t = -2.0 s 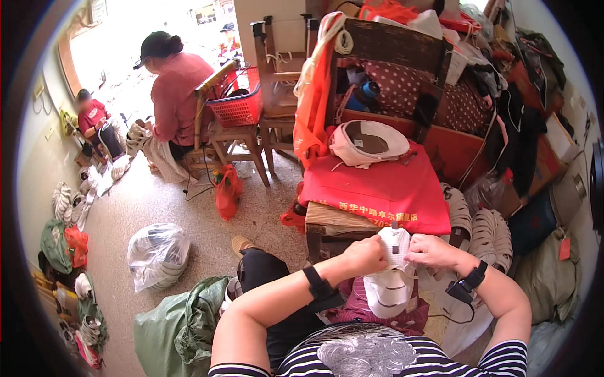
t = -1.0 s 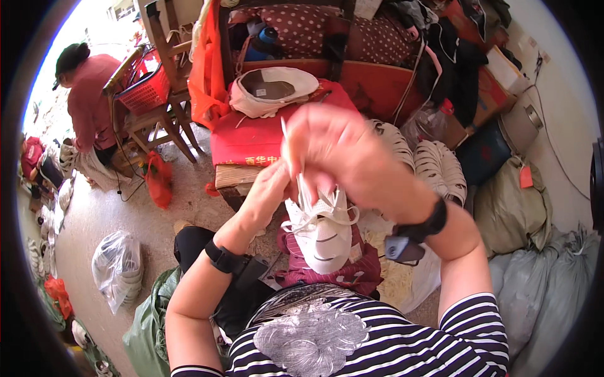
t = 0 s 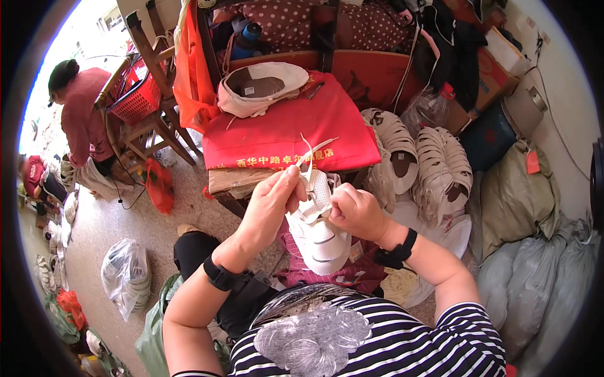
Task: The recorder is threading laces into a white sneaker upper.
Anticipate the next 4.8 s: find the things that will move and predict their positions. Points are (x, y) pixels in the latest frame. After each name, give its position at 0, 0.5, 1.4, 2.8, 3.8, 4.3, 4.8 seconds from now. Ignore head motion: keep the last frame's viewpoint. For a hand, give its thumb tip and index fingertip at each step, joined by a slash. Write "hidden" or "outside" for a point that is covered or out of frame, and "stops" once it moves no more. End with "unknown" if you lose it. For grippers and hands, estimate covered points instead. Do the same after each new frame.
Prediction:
left hand: (290, 166)/(301, 197) (279, 154)/(289, 190) (270, 165)/(287, 189) (165, 195)/(172, 194) (282, 208)/(292, 215) (292, 218)/(298, 227) (297, 215)/(288, 219)
right hand: (336, 207)/(336, 202) (336, 211)/(338, 206) (337, 213)/(333, 205) (393, 125)/(388, 139) (345, 196)/(347, 198) (346, 204)/(346, 203) (345, 201)/(349, 199)

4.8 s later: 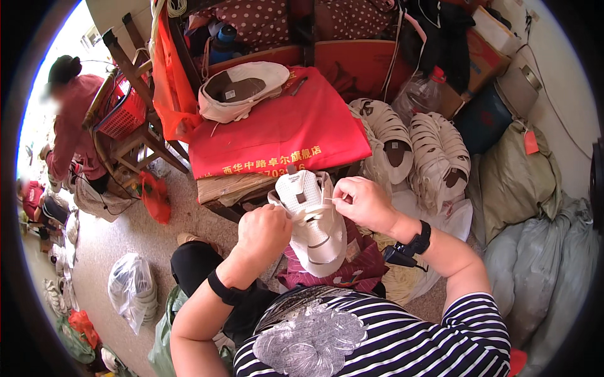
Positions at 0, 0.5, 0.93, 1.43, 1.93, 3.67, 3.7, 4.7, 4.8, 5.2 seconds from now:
white sneaker upper: (313, 225) (313, 226) (312, 225) (312, 226) (310, 245) (311, 227) (309, 227) (302, 233) (302, 232) (310, 224)
white shoelace: (311, 212) (307, 214) (308, 212) (307, 216) (281, 232) (306, 206) (305, 207) (300, 216) (300, 214) (307, 211)
left hand: (288, 217)/(280, 222) (280, 225)/(280, 210) (288, 214)/(280, 214) (284, 198)/(285, 211) (268, 165)/(285, 170) (158, 205)/(167, 202) (157, 201)/(167, 198) (108, 179)/(116, 171) (109, 193)/(113, 175) (210, 196)/(208, 180)
right hand: (336, 200)/(340, 197) (321, 194)/(314, 188) (325, 203)/(330, 195) (320, 200)/(327, 197) (259, 202)/(254, 205) (385, 102)/(371, 116) (384, 95)/(368, 110) (388, 68)/(373, 56) (440, 47)/(427, 36) (331, 163)/(327, 158)

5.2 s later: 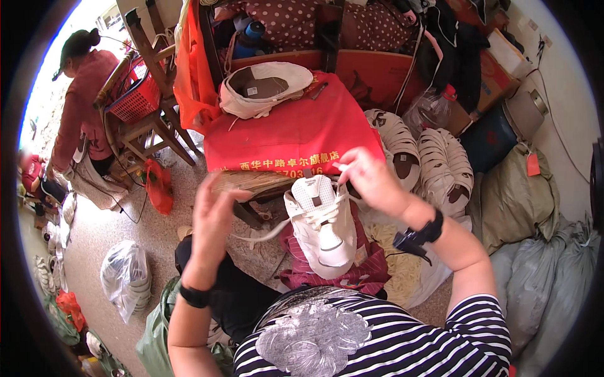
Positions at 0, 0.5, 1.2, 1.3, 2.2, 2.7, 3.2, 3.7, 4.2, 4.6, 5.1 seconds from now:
left hand: (225, 191)/(224, 174) (292, 207)/(288, 205) (305, 206)/(302, 204) (307, 206)/(304, 203) (299, 203)/(299, 198) (302, 205)/(301, 200) (304, 204)/(304, 200) (308, 209)/(304, 204) (309, 211)/(305, 205) (209, 193)/(206, 199) (279, 207)/(278, 196)
right hand: (348, 169)/(344, 164) (333, 196)/(332, 187) (326, 203)/(328, 196) (325, 203)/(327, 196) (325, 198)/(323, 186) (329, 196)/(324, 189) (330, 192)/(331, 188) (324, 196)/(321, 187) (326, 205)/(316, 195) (391, 151)/(383, 144) (337, 197)/(334, 187)

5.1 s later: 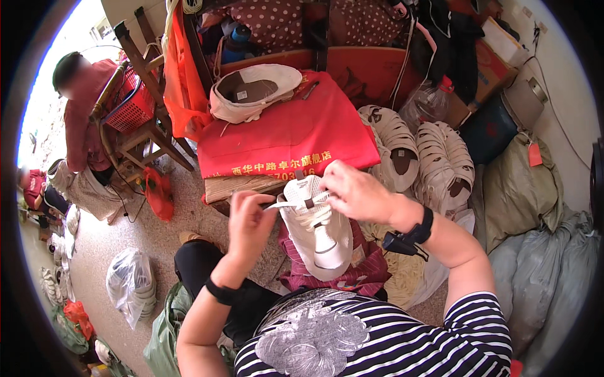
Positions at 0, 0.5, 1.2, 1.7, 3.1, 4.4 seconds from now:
left hand: (273, 210)/(271, 199) (304, 208)/(294, 212) (299, 211)/(293, 206) (269, 217)/(265, 235) (257, 203)/(264, 200) (283, 219)/(289, 205)
right hand: (331, 197)/(328, 187) (321, 202)/(323, 193) (318, 206)/(323, 200) (341, 193)/(342, 192) (339, 198)/(341, 200) (342, 197)/(335, 189)

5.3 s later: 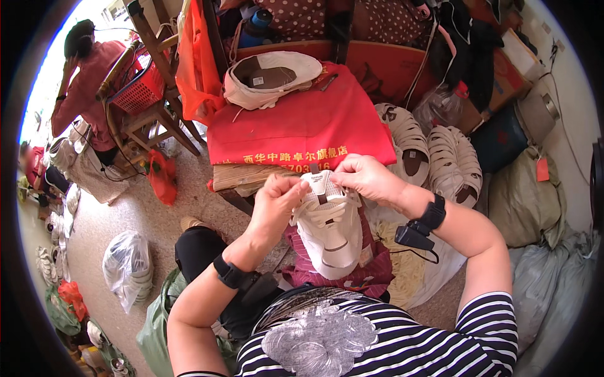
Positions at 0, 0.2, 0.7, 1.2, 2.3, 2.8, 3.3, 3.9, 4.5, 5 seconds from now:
white sneaker upper: (329, 227) (327, 227) (332, 236) (327, 227) (328, 225) (330, 226) (328, 225) (327, 226) (329, 227) (323, 214)
white shoelace: (326, 209) (321, 210) (321, 212) (320, 201) (320, 207) (326, 206) (323, 206) (322, 206) (323, 204) (308, 215)
left hand: (305, 184)/(308, 187) (296, 153)/(301, 150) (323, 205)/(326, 203) (232, 175)/(236, 189) (290, 207)/(292, 217) (293, 201)/(289, 207) (298, 199)/(293, 195) (299, 188)/(302, 190) (317, 215)/(291, 184) (316, 268)/(286, 212)
right hand: (330, 178)/(334, 186) (322, 159)/(316, 164) (305, 172)/(303, 183) (373, 135)/(367, 120) (352, 183)/(348, 173) (353, 191)/(347, 186) (341, 191)/(344, 188) (335, 178)/(339, 178) (340, 173)/(327, 184) (356, 167)/(340, 159)

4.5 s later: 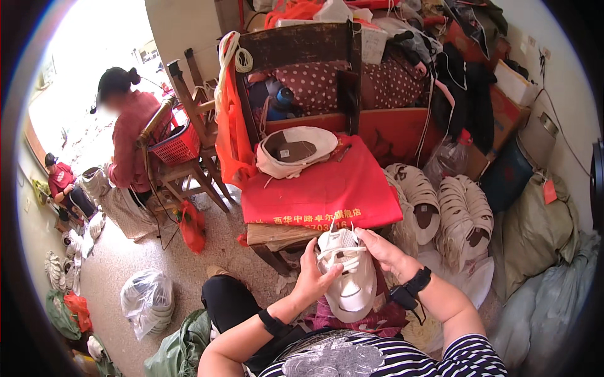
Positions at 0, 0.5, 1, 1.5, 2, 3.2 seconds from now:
white sneaker upper: (346, 275) (339, 261) (300, 127) (319, 159) (312, 146) (303, 139)
white shoelace: (341, 256) (327, 262) (279, 145) (285, 155) (278, 154) hidden
left hand: (336, 265)/(313, 240) (332, 306)/(308, 260) (246, 290)/(236, 265) (204, 328)/(204, 324) (203, 329)/(207, 325) (231, 356)/(234, 356)
right hand: (355, 229)/(345, 239) (365, 222)/(354, 217) (302, 149)/(302, 139) (286, 191)/(296, 166) (283, 168)/(292, 163) (295, 169)/(290, 147)

